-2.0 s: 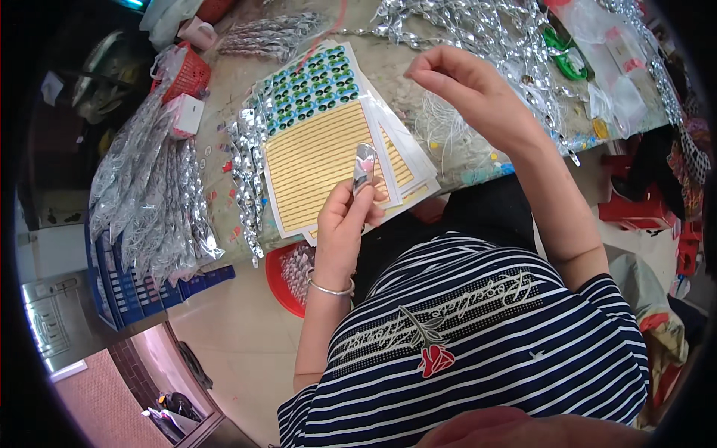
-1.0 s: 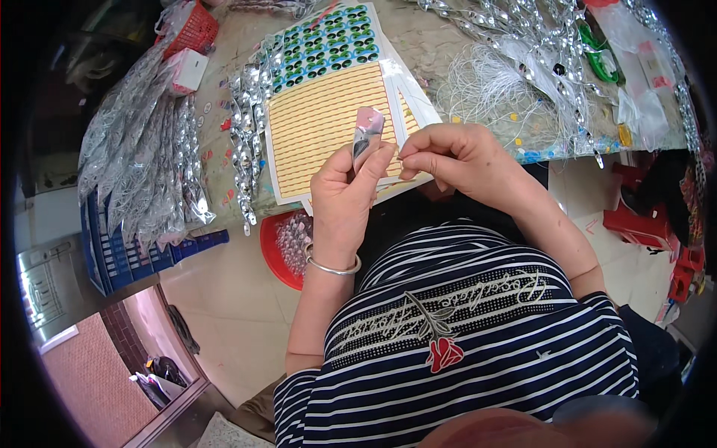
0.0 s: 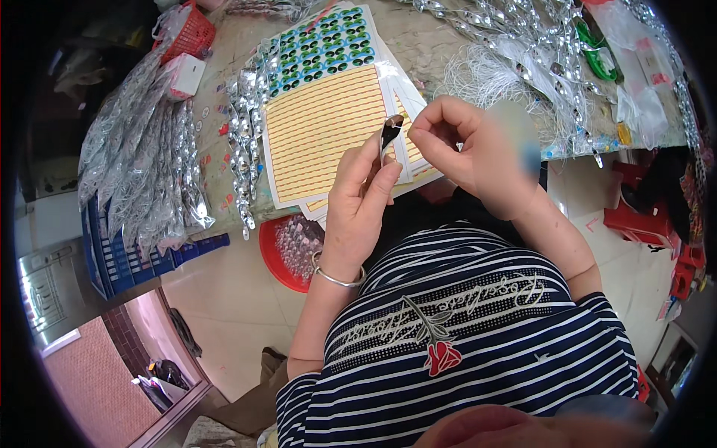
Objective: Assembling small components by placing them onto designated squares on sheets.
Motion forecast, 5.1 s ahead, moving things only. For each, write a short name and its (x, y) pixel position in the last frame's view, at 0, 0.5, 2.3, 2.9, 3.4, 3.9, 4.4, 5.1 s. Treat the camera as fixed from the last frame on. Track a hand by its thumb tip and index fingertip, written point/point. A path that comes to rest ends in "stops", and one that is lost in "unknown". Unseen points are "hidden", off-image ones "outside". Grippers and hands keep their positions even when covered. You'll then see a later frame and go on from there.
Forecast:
silver spiral rod: (389, 137) (393, 158) hidden (370, 203) hidden hidden hidden hidden
thin white string: (400, 130) (402, 136) (407, 168) (414, 163) (421, 155) (415, 178) (422, 163) (426, 171)
left hand: (394, 170)/(386, 130) (405, 181)/(395, 128) (379, 180)/(382, 171) (366, 184)/(372, 173) (390, 181)/(396, 175) (388, 181)/(394, 175) (385, 184)/(392, 180) (408, 180)/(416, 174)
right hand: (416, 138)/(422, 137) (415, 139)/(417, 137) (433, 157)/(426, 151) (462, 142)/(459, 144) (454, 131)/(451, 129) (434, 173)/(413, 119) (456, 147)/(450, 150) (433, 161)/(427, 154)

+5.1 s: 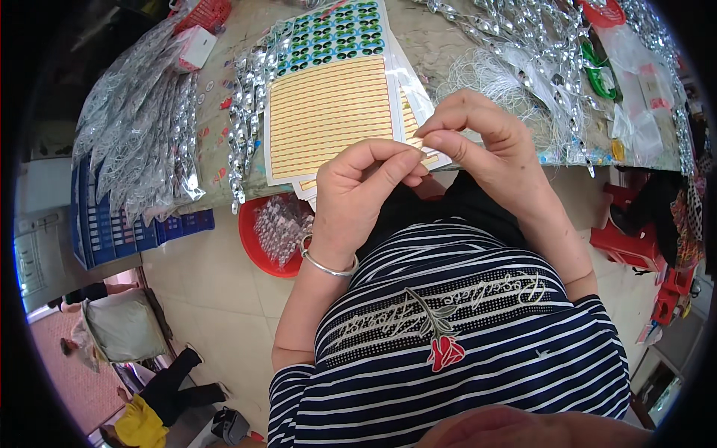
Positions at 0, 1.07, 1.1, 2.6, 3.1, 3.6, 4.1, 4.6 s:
silver spiral rod: hidden hidden hidden (368, 179) (368, 180) (368, 182) (366, 181) (382, 189)
thin white string: (426, 151) (422, 155) (422, 153) (411, 155) (403, 142) (404, 150) stops
left hand: (408, 158)/(416, 155) (412, 172)/(417, 166) (409, 171)/(414, 164) (405, 164)/(407, 163) (401, 161)/(403, 158) (402, 166)/(401, 160) (400, 161)/(402, 158) (400, 167)/(402, 159)
right hand: (434, 142)/(428, 134) (428, 149)/(432, 142) (431, 142)/(436, 137) (419, 145)/(421, 148) (416, 137)/(409, 137) (423, 156)/(418, 143) (420, 152)/(422, 144) (417, 153)/(415, 154)

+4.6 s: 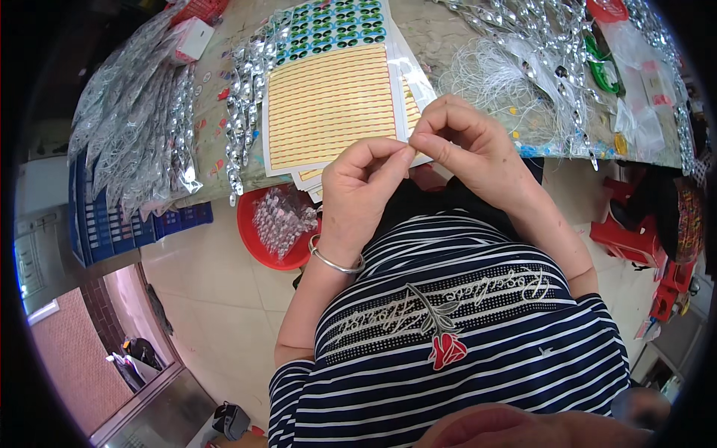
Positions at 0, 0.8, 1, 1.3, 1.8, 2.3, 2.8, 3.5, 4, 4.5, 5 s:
silver spiral rod: (389, 179) (407, 190) (389, 180) (265, 93) (243, 69) (239, 86) (239, 86) (239, 86) hidden hidden hidden
silver spiral rod: hidden hidden hidden hidden (446, 3) outside (333, 120) (401, 142) (394, 127) (373, 112) (359, 107)
thin white string: hidden hidden hidden hidden hidden hidden hidden (460, 64) (483, 29) (407, 103) (397, 116)
left hand: (406, 157)/(408, 149) (408, 201)/(416, 176) (376, 216)/(382, 193) (265, 139)/(259, 122) (239, 102)/(234, 76) (259, 88)/(248, 67) (438, 124)/(430, 39) (406, 158)/(404, 153) (404, 147)/(405, 137) (395, 125)/(396, 121) (386, 117)/(386, 119)
right hand: (423, 143)/(421, 144) (498, 51)/(490, 57) (506, 42)/(499, 47) (499, 51)/(488, 55) (481, 15)/(479, 10) outside (422, 105)/(412, 99) (460, 50)/(465, 50) (467, 14)/(461, 18) (405, 111)/(411, 99) (408, 115)/(403, 113)

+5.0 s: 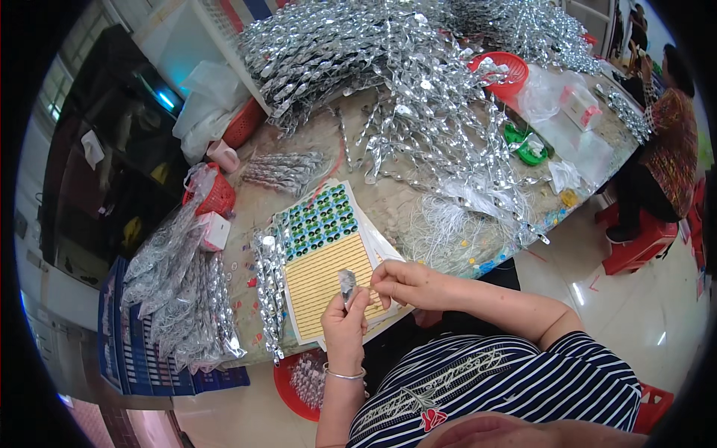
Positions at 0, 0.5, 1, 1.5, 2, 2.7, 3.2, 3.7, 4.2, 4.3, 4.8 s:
silver spiral rod: (347, 290) (301, 297) (341, 293) (360, 283) (367, 283) (368, 284) (369, 285) (377, 294) (370, 293) (371, 294) (373, 307)
thin white string: (373, 289) (376, 254) (372, 299) (367, 284) (370, 285) (365, 282) (366, 283) (375, 287) (371, 280) (371, 283) (380, 288)
left hand: (366, 293)/(367, 293) (321, 297)/(323, 298) (361, 298)/(362, 297) (363, 302)/(358, 274) (372, 303)/(363, 276) (373, 305)/(364, 279) (373, 306)/(364, 280) (384, 312)/(374, 281) (376, 311)/(365, 283) (377, 310)/(366, 282) (382, 312)/(372, 288)
right hand: (379, 287)/(377, 285) (421, 224)/(420, 220) (381, 297)/(379, 298) (384, 282)/(386, 285) (385, 279)/(389, 280) (385, 283)/(389, 285) (383, 284)/(389, 285) (383, 287)/(388, 285) (388, 283)/(388, 279) (386, 284)/(387, 280) (389, 287)/(391, 285)

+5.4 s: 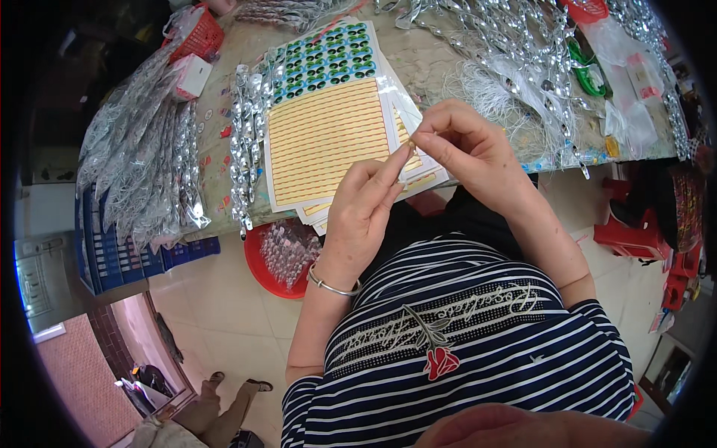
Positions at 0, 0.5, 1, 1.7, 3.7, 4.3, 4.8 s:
silver spiral rod: (401, 162) (409, 188) (400, 199) hidden (393, 204) (384, 207) hidden
thin white string: (411, 143) (430, 165) (411, 166) (422, 155) (419, 190) (415, 178) (412, 168)
left hand: (398, 189)/(406, 148) (413, 203)/(421, 168) (400, 181)/(407, 177) (396, 167)/(404, 160) (418, 200)/(417, 200) (407, 204)/(412, 205) (404, 182)/(412, 176)
right hand: (424, 143)/(420, 139) (432, 142)/(426, 148) (429, 151)/(425, 152) (443, 153)/(440, 152) (423, 180)/(417, 175) (409, 188)/(412, 183) (419, 158)/(419, 161)

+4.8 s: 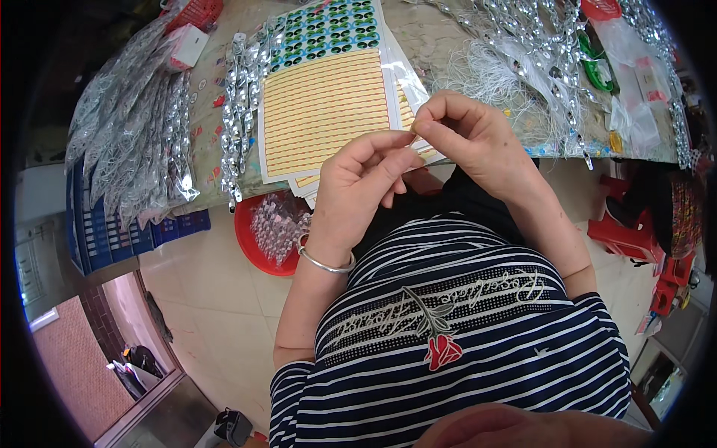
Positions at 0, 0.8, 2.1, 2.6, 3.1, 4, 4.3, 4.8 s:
thin white string: (413, 139) (416, 145) (428, 147) (407, 143) (415, 148) (404, 135) (406, 147) (407, 148)
left hand: (405, 153)/(413, 148) (406, 155)/(411, 148) (394, 162)/(394, 151) (399, 153)/(402, 142) (401, 154)/(407, 154) (403, 159)/(406, 153) stops
right hand: (422, 128)/(422, 132) (435, 130)/(418, 134) (452, 128)/(451, 148) (421, 168)/(427, 159) (430, 146)/(434, 141) (424, 123)/(418, 123) (424, 152)/(420, 140) (424, 157)/(423, 146)

